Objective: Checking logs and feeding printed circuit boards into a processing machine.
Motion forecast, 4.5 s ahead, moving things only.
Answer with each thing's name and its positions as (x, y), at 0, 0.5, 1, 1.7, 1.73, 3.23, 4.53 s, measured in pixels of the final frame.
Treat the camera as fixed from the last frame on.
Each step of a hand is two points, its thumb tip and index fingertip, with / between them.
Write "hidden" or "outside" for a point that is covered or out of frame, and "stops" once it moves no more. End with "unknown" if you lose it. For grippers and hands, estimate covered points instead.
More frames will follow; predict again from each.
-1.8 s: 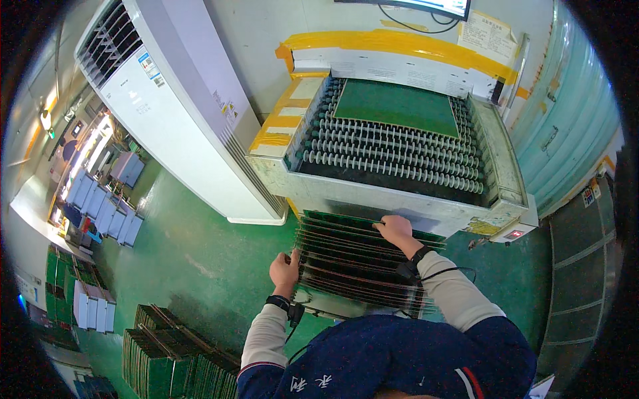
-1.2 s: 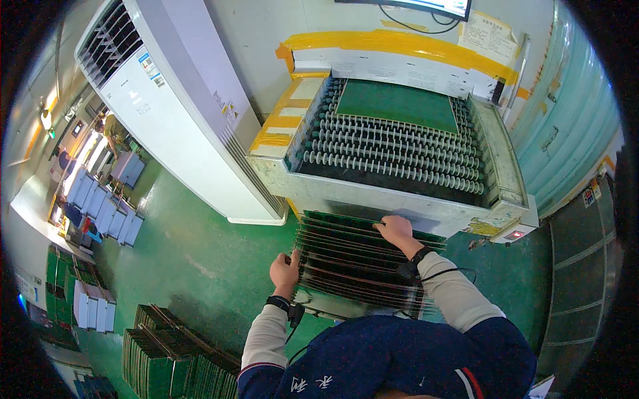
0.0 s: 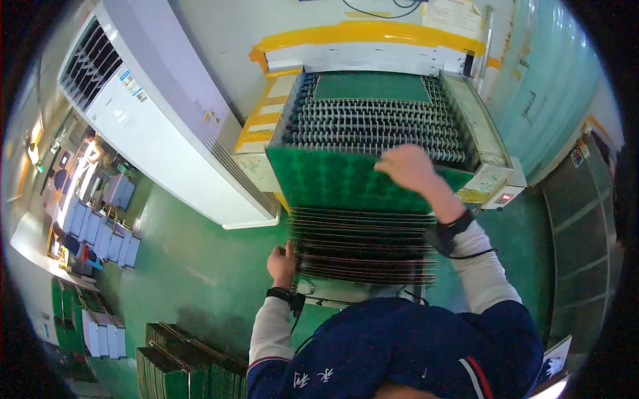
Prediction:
green printed circuit board: (361, 182) (359, 103) (378, 126) (376, 110) (376, 109) (376, 89) (376, 89)
right hand: (379, 169)/(387, 167) (417, 148)/(413, 138) (390, 180)/(387, 185) (382, 166)/(375, 176) (382, 166)/(374, 176) (362, 216)/(378, 219) (362, 212)/(375, 213)

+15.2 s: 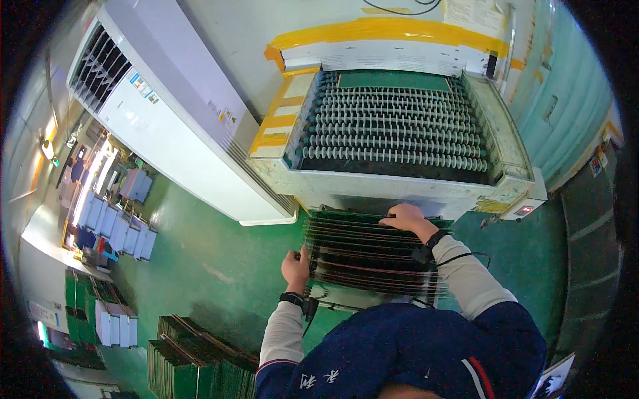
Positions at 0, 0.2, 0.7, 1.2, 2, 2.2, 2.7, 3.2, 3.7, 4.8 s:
green printed circuit board: (375, 217) (375, 218) (368, 157) (390, 124) (379, 123) (382, 121) (377, 123) (370, 110) stops
right hand: (382, 222)/(392, 220) (386, 221)/(392, 219) (439, 149)/(445, 156) (441, 151)/(439, 146) (389, 155)/(385, 160) (393, 158)/(393, 151) (395, 168)/(396, 153) (383, 178)/(383, 171) (382, 224)/(387, 222) (382, 222)/(392, 221)

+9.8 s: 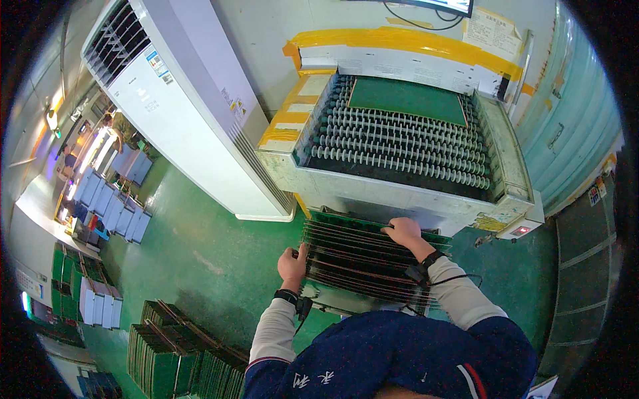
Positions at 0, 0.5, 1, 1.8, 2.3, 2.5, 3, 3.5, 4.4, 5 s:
green printed circuit board: (375, 227) (375, 228) (376, 227) (414, 111) (410, 155) (405, 152) (400, 143) (402, 135) stops
right hand: (382, 231)/(392, 230) (383, 231)/(392, 230) (383, 230)/(391, 228) (468, 152)/(465, 143) (419, 186)/(416, 188) (407, 185)/(400, 193) (400, 180)/(391, 187) (380, 234)/(387, 235) (384, 236)/(395, 235) (385, 236)/(394, 235)

